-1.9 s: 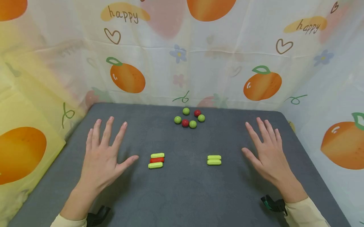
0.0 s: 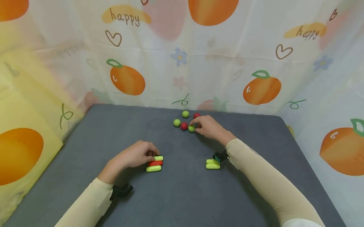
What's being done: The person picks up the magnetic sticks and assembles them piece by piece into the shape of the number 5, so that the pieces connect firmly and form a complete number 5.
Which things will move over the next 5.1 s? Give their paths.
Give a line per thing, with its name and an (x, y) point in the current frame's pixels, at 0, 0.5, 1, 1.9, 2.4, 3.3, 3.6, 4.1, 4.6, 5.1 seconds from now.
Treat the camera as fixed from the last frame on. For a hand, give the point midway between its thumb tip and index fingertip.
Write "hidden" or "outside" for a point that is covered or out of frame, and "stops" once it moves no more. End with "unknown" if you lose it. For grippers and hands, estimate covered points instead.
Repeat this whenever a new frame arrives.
light green magnetic stick: (157, 158) (161, 151) (173, 134) (184, 136) stops
green magnetic ball: (192, 128) (192, 130) (195, 130) (194, 136) stops
green magnetic ball: (177, 123) (177, 123) (177, 123) (177, 123) (177, 123) (177, 123) (177, 122) (176, 122) (172, 122) (173, 133)
left hand: (154, 157) (158, 151) (169, 135) (181, 135) (183, 135) (172, 117) (174, 120) (174, 120) (171, 122) (172, 133)
right hand: (189, 128) (188, 131) (190, 131) (189, 137) stops

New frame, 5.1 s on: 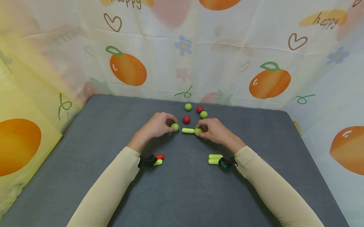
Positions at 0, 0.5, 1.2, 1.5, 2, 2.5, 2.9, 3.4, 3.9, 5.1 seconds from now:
light green magnetic stick: (216, 156) (216, 156) (216, 156) (216, 156) (215, 156) (214, 151) (214, 150) (201, 141) (183, 138) (181, 139)
green magnetic ball: (175, 127) (180, 130) stops
right hand: (193, 133) (194, 133) (195, 132) (200, 130) (212, 153) (210, 148) (209, 149) (196, 142) (179, 138) (176, 140)

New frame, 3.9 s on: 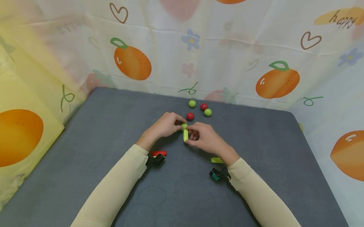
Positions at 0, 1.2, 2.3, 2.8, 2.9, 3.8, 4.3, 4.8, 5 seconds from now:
green magnetic ball: (208, 112) (208, 112) (208, 112) (207, 113) (207, 113) (204, 118) (199, 130) (190, 147) (187, 151)
right hand: (182, 136) (179, 138) (205, 109) (204, 112) (204, 113) (199, 118) (194, 132) (186, 148) (182, 152)

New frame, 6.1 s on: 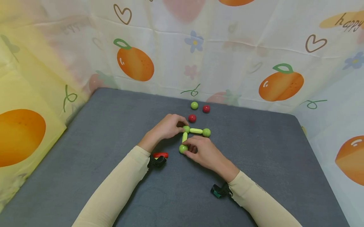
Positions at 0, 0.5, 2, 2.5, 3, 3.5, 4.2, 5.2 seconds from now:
light green magnetic stick: hidden hidden (221, 163) (219, 161) (202, 148) (196, 149) stops
left hand: (184, 128) (184, 129) (182, 147) stops
right hand: (179, 150) (180, 150) (213, 162) (211, 161) (195, 149) (189, 151) (201, 130) (200, 121)

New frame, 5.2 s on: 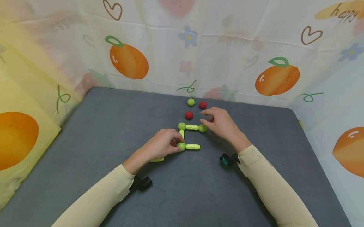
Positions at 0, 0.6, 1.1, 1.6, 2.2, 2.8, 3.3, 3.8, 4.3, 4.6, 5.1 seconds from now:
green magnetic ball: (191, 102) (191, 102) (190, 102) (191, 97) (206, 107) (210, 130) (206, 147) stops
left hand: (180, 148) (179, 148) (179, 148) (179, 148) (179, 148) (179, 147) (179, 146) (179, 147) (180, 146) (179, 145) (157, 144)
right hand: (196, 118) (187, 98) (185, 103) (186, 97) (200, 107) (205, 131) (200, 146) (198, 148) (197, 148) (197, 148) (191, 144)

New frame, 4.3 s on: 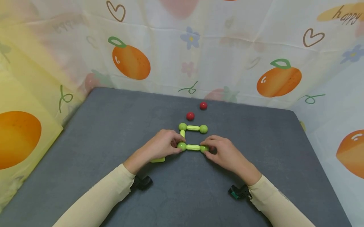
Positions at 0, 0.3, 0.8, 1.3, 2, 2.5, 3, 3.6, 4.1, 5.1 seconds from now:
light green magnetic stick: (158, 160) (158, 160) (158, 160) (156, 159) (161, 167) (164, 169) (197, 157) (205, 160) stops
left hand: (181, 147) (180, 146) (159, 144) (154, 139) (163, 139) (174, 139) (180, 146) (180, 147) (180, 148) (187, 116)
right hand: (199, 149) (198, 149) (193, 144) (156, 163) (159, 172) (160, 171) (191, 159) (201, 161) (200, 148) (200, 147)

